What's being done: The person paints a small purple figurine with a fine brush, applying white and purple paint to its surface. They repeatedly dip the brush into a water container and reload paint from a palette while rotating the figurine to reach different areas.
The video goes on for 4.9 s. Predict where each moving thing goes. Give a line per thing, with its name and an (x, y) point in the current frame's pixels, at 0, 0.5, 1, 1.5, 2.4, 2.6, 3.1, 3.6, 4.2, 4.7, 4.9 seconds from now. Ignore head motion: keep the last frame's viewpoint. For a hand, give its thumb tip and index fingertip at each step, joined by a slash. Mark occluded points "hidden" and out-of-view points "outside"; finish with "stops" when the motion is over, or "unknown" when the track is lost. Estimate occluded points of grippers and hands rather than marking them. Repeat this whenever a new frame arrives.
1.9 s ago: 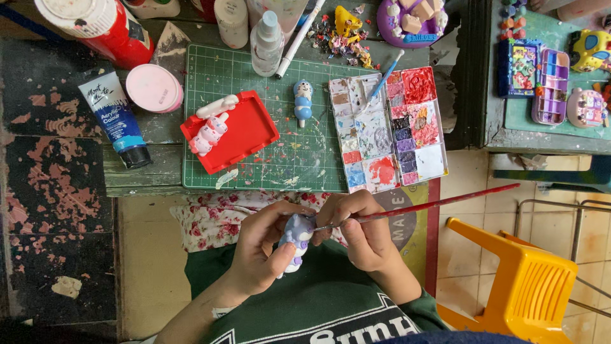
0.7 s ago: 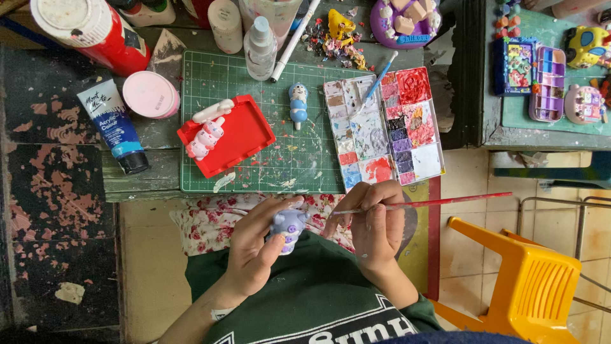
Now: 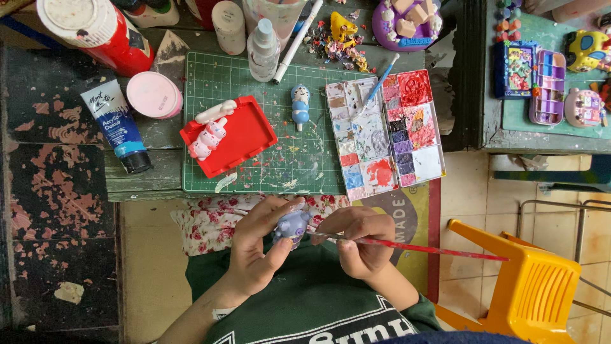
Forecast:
long red paintbrush: (409, 247) (405, 250) (406, 251) (406, 252) (406, 253) (405, 254) (406, 253) (409, 242) (417, 240) (419, 243) (426, 230)
right hand: (341, 239)/(354, 230) (332, 237)/(345, 243) (332, 237)/(344, 243) (331, 238)/(343, 244) (332, 239)/(344, 241) (330, 240)/(342, 241) (331, 240)/(343, 243) (334, 234)/(344, 229) (346, 233)/(356, 225) (347, 236)/(358, 226) (379, 227)/(385, 217)

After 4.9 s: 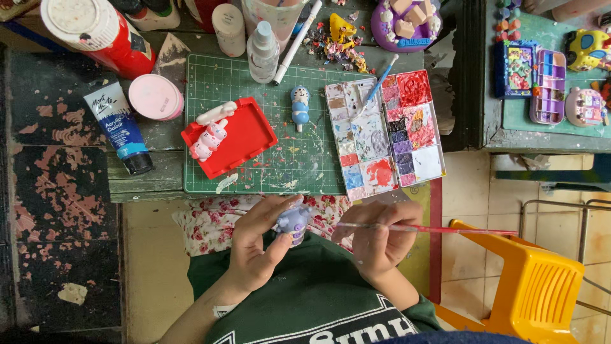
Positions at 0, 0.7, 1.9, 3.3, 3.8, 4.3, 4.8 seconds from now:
purple and white figurine: (293, 224) (289, 218) (288, 209) (277, 191) (240, 170) (235, 161) (244, 170)
long red paintbrush: (426, 229) (405, 215) (396, 215) (376, 230) (400, 196) (329, 224) (314, 209)
left hand: (288, 238)/(297, 200) (282, 219)/(292, 192) (283, 221)/(285, 192) (267, 202)/(267, 175) (230, 181)/(230, 155) (223, 168)/(226, 147) (234, 175)/(231, 151)
right hand: (379, 226)/(385, 217) (355, 207)/(363, 201) (344, 213)/(355, 208) (339, 207)/(344, 200) (379, 171)/(382, 165) (294, 194)/(299, 184) (275, 193)/(290, 179)

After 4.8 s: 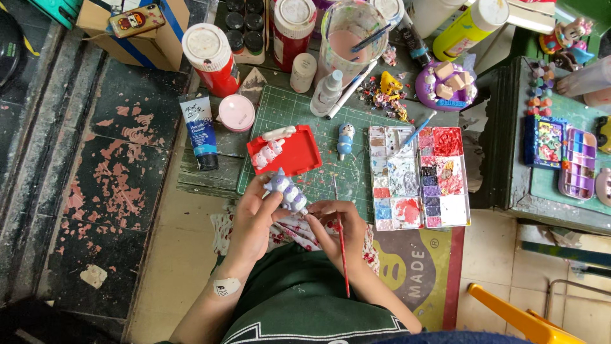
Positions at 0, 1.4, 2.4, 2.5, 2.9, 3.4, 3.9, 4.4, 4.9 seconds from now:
purple and white figurine: (286, 192) (298, 198) (298, 197) (297, 197) (283, 194) (262, 185) (255, 184) stops
long red paintbrush: (342, 239) (344, 243) (343, 243) (342, 243) (375, 210) (379, 110) outside outside (370, 17)
left hand: (278, 195)/(278, 173) (291, 211)/(297, 190) (290, 209)/(296, 189) (287, 208)/(293, 186) (271, 201)/(278, 181) (251, 195)/(255, 176) (243, 193)/(249, 174) stops
right hand: (308, 218)/(325, 207) (313, 223)/(331, 213) (312, 225)/(330, 215) (311, 225)/(329, 215) (396, 190)/(374, 178) (365, 21)/(371, 23) (358, 20)/(365, 11) (351, 48)/(348, 22) (331, 57)/(329, 38)

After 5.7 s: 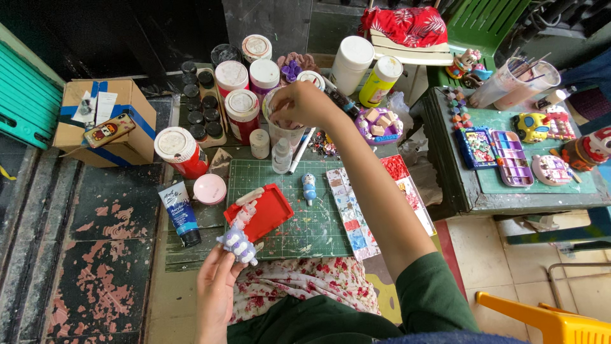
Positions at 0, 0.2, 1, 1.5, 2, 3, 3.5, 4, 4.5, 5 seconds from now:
long red paintbrush: (289, 95) (287, 97) (294, 97) (321, 85) (348, 72) (320, 73) (314, 84) hidden hidden hidden
right hand: (278, 118)/(278, 111) (288, 87)/(289, 83) (298, 80)/(302, 74) (320, 122)/(316, 118) (381, 82)/(387, 78) (347, 35)/(348, 42) (331, 42)/(333, 42) (308, 95)/(311, 86) (308, 92)/(308, 92) (347, 72)/(348, 61)

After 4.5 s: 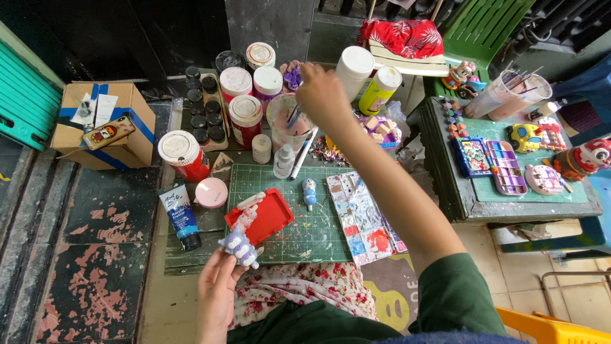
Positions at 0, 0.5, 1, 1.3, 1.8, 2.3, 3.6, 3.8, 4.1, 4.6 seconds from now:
purple and white figurine: (241, 248) (244, 248) (244, 249) (246, 249) (256, 254) (254, 262) (227, 277) (226, 276) (236, 278) (237, 277)
thin blue paintbrush: hidden (327, 89) (322, 90) (310, 76) (338, 96) (369, 120) (429, 254) (424, 248) (415, 246) (415, 250)
left hand: (230, 259)/(230, 240) (234, 259)/(235, 241) (234, 260)/(235, 241) (237, 261)/(238, 242) (248, 263)/(252, 241) (243, 273)/(252, 247) (219, 286)/(223, 260) (218, 289)/(223, 260) (227, 289)/(231, 261) (229, 289)/(232, 264)
right hand: (309, 100)/(309, 100) (348, 82)/(349, 72) (336, 70)/(337, 66) (316, 53)/(317, 50) (345, 85)/(336, 86) (343, 118)/(355, 114) (401, 241)/(401, 242) (396, 236)/(398, 237) (388, 234)/(392, 235) (391, 239)/(395, 235)

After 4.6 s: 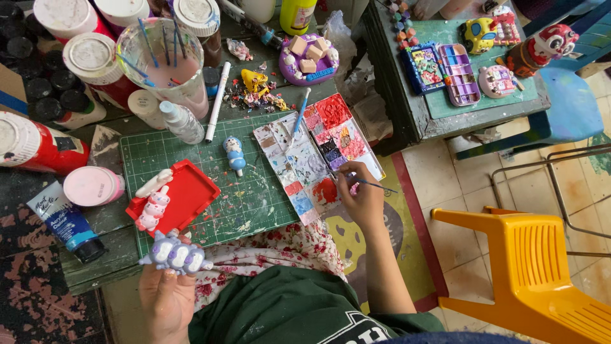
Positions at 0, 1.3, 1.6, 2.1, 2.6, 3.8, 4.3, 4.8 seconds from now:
purple and white figurine: (176, 255) (176, 253) (178, 253) (178, 252) (178, 251) (187, 246) (207, 241) (223, 239)
thin blue paintbrush: (366, 182) (354, 166) (357, 170) (348, 171) (389, 153) (346, 167) (367, 180) (331, 236)
left hand: (168, 271)/(168, 242) (169, 268)/(167, 240) (171, 268)/(169, 240) (172, 266)/(171, 239) (173, 265)/(170, 237) (182, 261)/(179, 233) (205, 255)/(194, 226) (220, 253)/(215, 224)
right hand: (340, 175)/(344, 170) (333, 163)/(339, 164) (333, 164)/(340, 163) (330, 168)/(336, 164) (371, 151)/(369, 150) (328, 166)/(330, 161) (323, 175)/(330, 173) (291, 243)/(295, 238)

